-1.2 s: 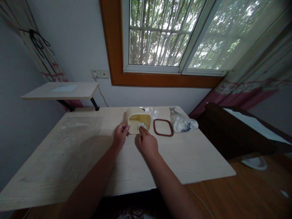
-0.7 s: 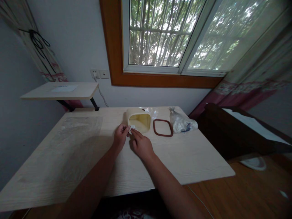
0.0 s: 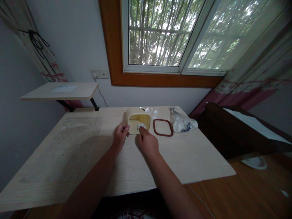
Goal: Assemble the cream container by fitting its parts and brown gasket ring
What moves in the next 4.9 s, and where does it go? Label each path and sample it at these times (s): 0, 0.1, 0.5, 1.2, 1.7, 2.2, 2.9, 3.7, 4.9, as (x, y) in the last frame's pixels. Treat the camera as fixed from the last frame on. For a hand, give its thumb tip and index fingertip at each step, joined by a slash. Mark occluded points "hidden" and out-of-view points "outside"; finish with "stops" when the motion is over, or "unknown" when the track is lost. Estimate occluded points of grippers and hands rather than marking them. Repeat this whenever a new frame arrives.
cream plastic container: (139, 120) (139, 120) (139, 120) (139, 120) (139, 121) (140, 121) (138, 119) (134, 117) (138, 120)
small white wipe: (141, 126) (142, 126) (140, 127) (132, 128) (140, 126) (138, 126) (132, 128) (137, 125) (139, 128)
right hand: (141, 136)/(139, 128) (142, 136)/(140, 128) (139, 138)/(138, 128) (136, 141)/(130, 130) (141, 137)/(138, 128) (138, 139)/(137, 128) (136, 140)/(131, 131) (138, 135)/(135, 128) (141, 134)/(137, 130)

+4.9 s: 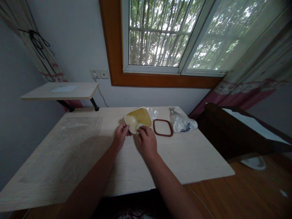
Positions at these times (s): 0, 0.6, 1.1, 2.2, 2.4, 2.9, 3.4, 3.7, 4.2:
small white wipe: (139, 128) (138, 127) (135, 128) (139, 127) (139, 127) (131, 128) (139, 127) (131, 129) (139, 127)
left hand: (129, 126)/(128, 129) (121, 123)/(118, 123) (122, 122)/(120, 126) (128, 126)/(126, 130) (129, 127)/(126, 130) (130, 128)/(127, 131) (130, 128)/(127, 131) (131, 128)/(128, 132) (128, 127)/(126, 130)
right hand: (140, 134)/(137, 130) (141, 134)/(136, 130) (137, 135)/(135, 130) (137, 137)/(136, 128) (137, 137)/(137, 128) (134, 140)/(130, 129) (138, 138)/(136, 128) (135, 141)/(130, 128) (139, 138)/(136, 128)

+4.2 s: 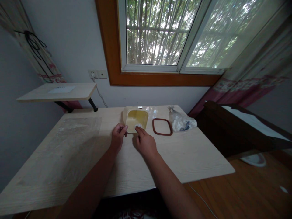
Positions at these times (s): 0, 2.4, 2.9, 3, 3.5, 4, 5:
small white wipe: (138, 127) (136, 127) (128, 129) (128, 129) (136, 127) (129, 129) (138, 127)
right hand: (138, 138)/(135, 128) (137, 138)/(133, 129) (131, 140)/(127, 129) (131, 140)/(126, 130) (136, 137)/(133, 128) (132, 141)/(128, 130) (138, 138)/(135, 129)

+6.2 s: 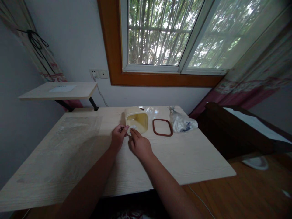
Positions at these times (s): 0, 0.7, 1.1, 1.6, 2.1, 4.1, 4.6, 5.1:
small white wipe: (131, 129) (137, 127) (130, 129) (137, 128) (129, 131) hidden (131, 129) (130, 129)
right hand: (132, 140)/(130, 130) (136, 139)/(134, 129) (133, 141)/(129, 131) (137, 138)/(134, 130) (133, 135)/(131, 133) (129, 127)/(129, 126) (130, 131)/(130, 130) (135, 138)/(130, 132)

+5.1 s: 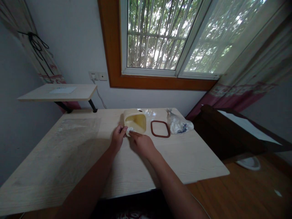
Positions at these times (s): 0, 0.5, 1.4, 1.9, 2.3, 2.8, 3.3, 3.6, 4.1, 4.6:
cream plastic container: (135, 121) (131, 120) (124, 122) (129, 121) (131, 121) stops
small white wipe: (130, 131) (133, 127) (133, 123) (135, 124) (135, 127) (137, 128) (127, 131) (133, 128) (129, 130) (136, 127)
left hand: (126, 127)/(125, 131) (123, 125)/(123, 128) (112, 122)/(110, 123) (120, 123)/(118, 126) (123, 124)/(120, 127) (124, 125)/(121, 128) (127, 128)/(123, 130) (127, 127)/(123, 130) (126, 127)/(123, 129) (124, 126)/(122, 129)
right hand: (134, 140)/(129, 133) (135, 134)/(132, 130) (136, 129)/(133, 126) (139, 131)/(137, 128) (138, 136)/(135, 128) (137, 139)/(135, 129) (132, 143)/(127, 131) (137, 139)/(133, 130) (134, 141)/(129, 131) (139, 139)/(135, 128)

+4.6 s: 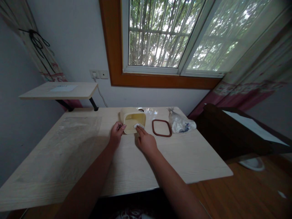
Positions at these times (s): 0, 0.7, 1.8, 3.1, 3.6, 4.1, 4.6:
small white wipe: (137, 126) (132, 127) (137, 126) (132, 127) (134, 126) (132, 128) (128, 130)
right hand: (140, 138)/(136, 127) (137, 139)/(133, 128) (141, 137)/(137, 127) (136, 139)/(131, 129) (139, 138)/(134, 128) (135, 139)/(131, 129) (132, 142)/(128, 129)

